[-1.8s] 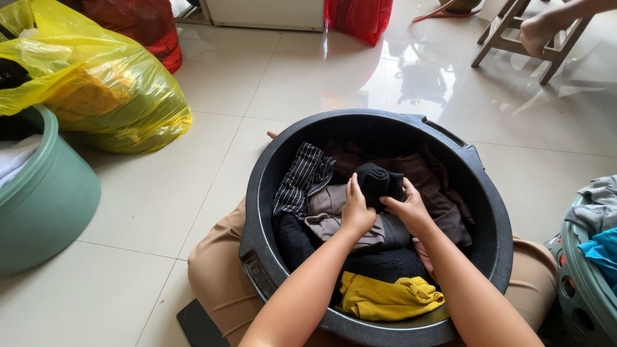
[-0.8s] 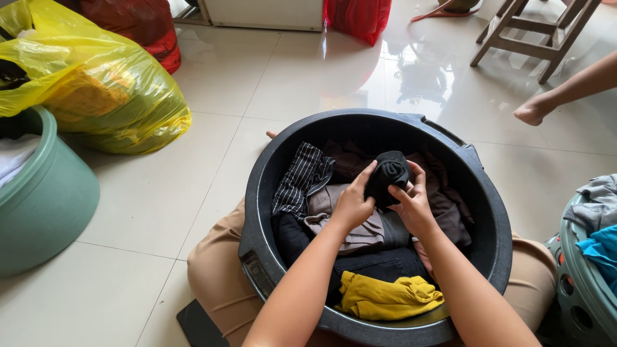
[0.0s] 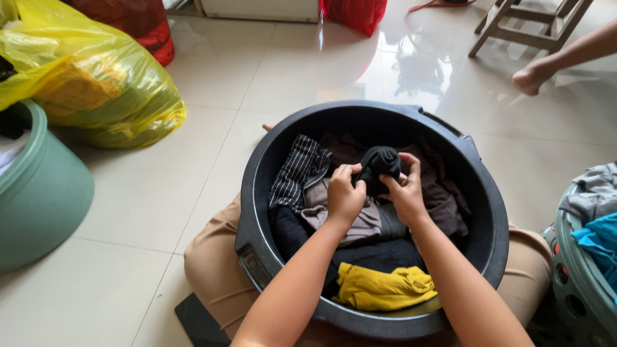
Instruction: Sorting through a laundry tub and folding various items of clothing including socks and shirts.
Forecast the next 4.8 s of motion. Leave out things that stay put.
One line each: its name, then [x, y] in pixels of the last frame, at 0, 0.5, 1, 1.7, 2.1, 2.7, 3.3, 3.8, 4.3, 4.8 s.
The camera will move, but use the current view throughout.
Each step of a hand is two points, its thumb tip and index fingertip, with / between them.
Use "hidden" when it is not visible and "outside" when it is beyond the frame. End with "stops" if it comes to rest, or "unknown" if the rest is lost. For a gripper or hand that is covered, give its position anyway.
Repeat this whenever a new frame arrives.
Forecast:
rolled black garment: [380, 169] [379, 174] [376, 179] [380, 179] [375, 178] [359, 210] [373, 211] [372, 212] [370, 212] [370, 207]
left hand: [357, 184]/[363, 172] [363, 181]/[361, 168] [363, 184]/[365, 170] [360, 178]/[368, 183] [365, 185]/[363, 188] [347, 167]/[345, 167] [361, 199]/[363, 194] [360, 198]/[360, 196] [358, 193]/[360, 198] [357, 203]/[359, 189]
right hand: [383, 176]/[401, 157] [385, 184]/[400, 162] [382, 193]/[392, 168] [373, 184]/[390, 163] [369, 183]/[381, 166] [357, 219]/[354, 196] [371, 210]/[366, 191] [369, 216]/[364, 194] [373, 211]/[364, 193] [373, 201]/[381, 194]

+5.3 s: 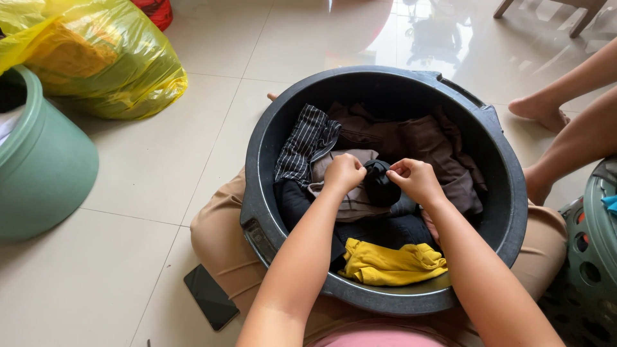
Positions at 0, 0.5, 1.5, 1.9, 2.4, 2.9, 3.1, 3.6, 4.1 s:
rolled black garment: [380, 183] [381, 169] [375, 153] [377, 159] [391, 162] [383, 156] [382, 168] [353, 226] [388, 140]
left hand: [362, 170]/[362, 173] [378, 162]/[367, 152] [381, 158]/[356, 140] [387, 155]/[364, 147] [373, 146]/[385, 157] [336, 126]/[356, 133] [334, 126]/[343, 130] [294, 126]/[318, 120] [286, 131]/[308, 124]
right hand: [390, 177]/[392, 173] [399, 159]/[397, 159] [394, 157]/[389, 160] [393, 158]/[396, 158] [428, 141]/[404, 134] [409, 144]/[394, 145] [390, 157]/[400, 157] [353, 206]/[356, 201] [393, 130]/[417, 127]

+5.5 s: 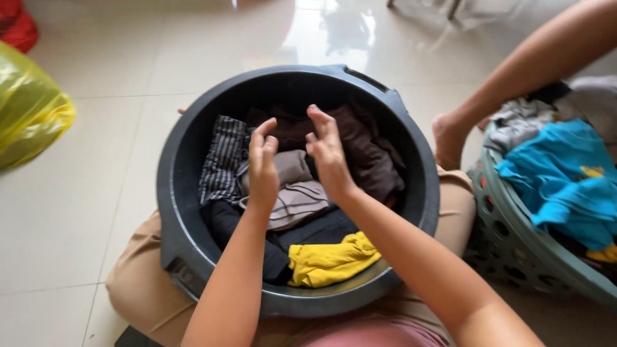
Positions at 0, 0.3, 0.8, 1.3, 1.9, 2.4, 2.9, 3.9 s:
blue giraffe T-shirt: [566, 181] [566, 181] [566, 181] [566, 181] [274, 185] [294, 180] [299, 187] [288, 200]
left hand: [270, 141]/[276, 123] [330, 171]/[320, 142] [282, 142]/[278, 127] [293, 138]/[320, 141] [279, 145]/[271, 138] [270, 138]/[258, 143] [302, 179]/[304, 150] [298, 163]/[292, 139]
right hand: [315, 146]/[306, 114] [342, 107]/[334, 111] [426, 173]/[423, 155] [410, 185]/[410, 167] [293, 155]/[304, 135] [324, 137]/[336, 140] [330, 136]/[339, 140] [310, 175]/[290, 152]

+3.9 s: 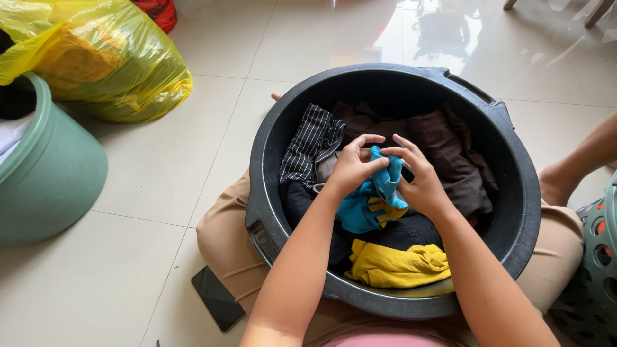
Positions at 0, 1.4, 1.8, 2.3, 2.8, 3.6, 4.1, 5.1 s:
blue giraffe T-shirt: [376, 195] [377, 156] [422, 162] [418, 71] [365, 175] [366, 178] [368, 178] [370, 167]
left hand: [386, 162]/[384, 138] [315, 102]/[313, 99] [317, 141]/[317, 119] [285, 91]/[281, 86] [288, 208]/[298, 205] [288, 213]/[298, 207] [301, 208]/[304, 212] [371, 179]/[369, 172]
right hand: [396, 176]/[381, 150] [452, 157]/[458, 118] [544, 152]/[540, 130] [552, 83]/[560, 68] [469, 217]/[458, 207] [469, 213]/[458, 204] [469, 214]/[488, 185] [395, 183]/[399, 176]

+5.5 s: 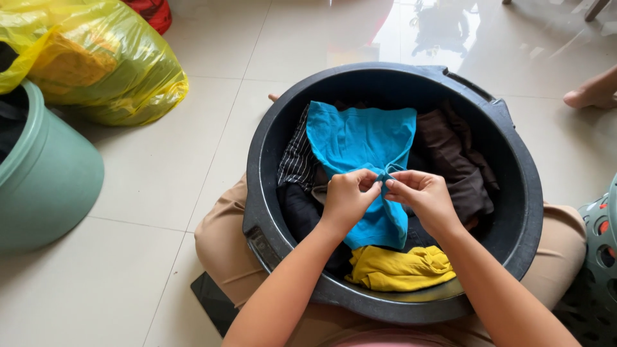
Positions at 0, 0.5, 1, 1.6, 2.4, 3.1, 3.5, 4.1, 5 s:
blue giraffe T-shirt: [368, 166] [368, 165] [367, 164] [377, 161] [451, 136] [400, 120] [377, 187] [377, 185] [374, 190]
left hand: [380, 184]/[379, 181] [381, 187]/[380, 186] [383, 190]/[377, 187] [382, 155]/[386, 146] [362, 63]/[362, 47] [295, 105]/[299, 109] [317, 223]/[320, 223] [323, 216]/[321, 215] [350, 128]/[347, 126]
right hand: [391, 184]/[392, 179] [393, 183]/[390, 177] [390, 194]/[378, 176] [389, 207]/[406, 173] [600, 121]/[582, 114] [492, 129]/[485, 117] [423, 252]/[409, 246] [417, 202]/[412, 188] [394, 131]/[396, 126]

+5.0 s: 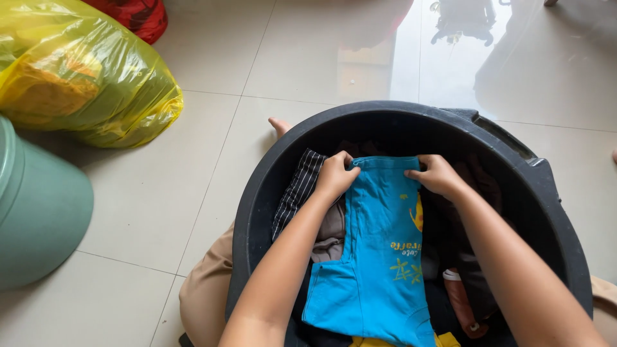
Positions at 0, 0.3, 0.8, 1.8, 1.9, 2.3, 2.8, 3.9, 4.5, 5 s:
blue giraffe T-shirt: [381, 246] [381, 225] [433, 190] [384, 220] [380, 217] [381, 210] [382, 211] [382, 209] stops
left hand: [355, 170]/[352, 166] [356, 139]/[352, 134] [390, 259]/[380, 239] [348, 274]/[347, 275] [364, 278]/[367, 275] [377, 277]/[380, 274] [372, 297]/[372, 280] [357, 281]/[358, 273] [356, 282]/[358, 268] [357, 264]/[359, 253]
right hand: [408, 175]/[410, 166] [434, 154]/[430, 149] [511, 276]/[507, 250] [421, 292]/[427, 298] [417, 289]/[419, 290] [415, 285]/[414, 285] [406, 297]/[406, 284] [427, 281]/[421, 277] [428, 275]/[427, 274] [428, 271]/[431, 271]

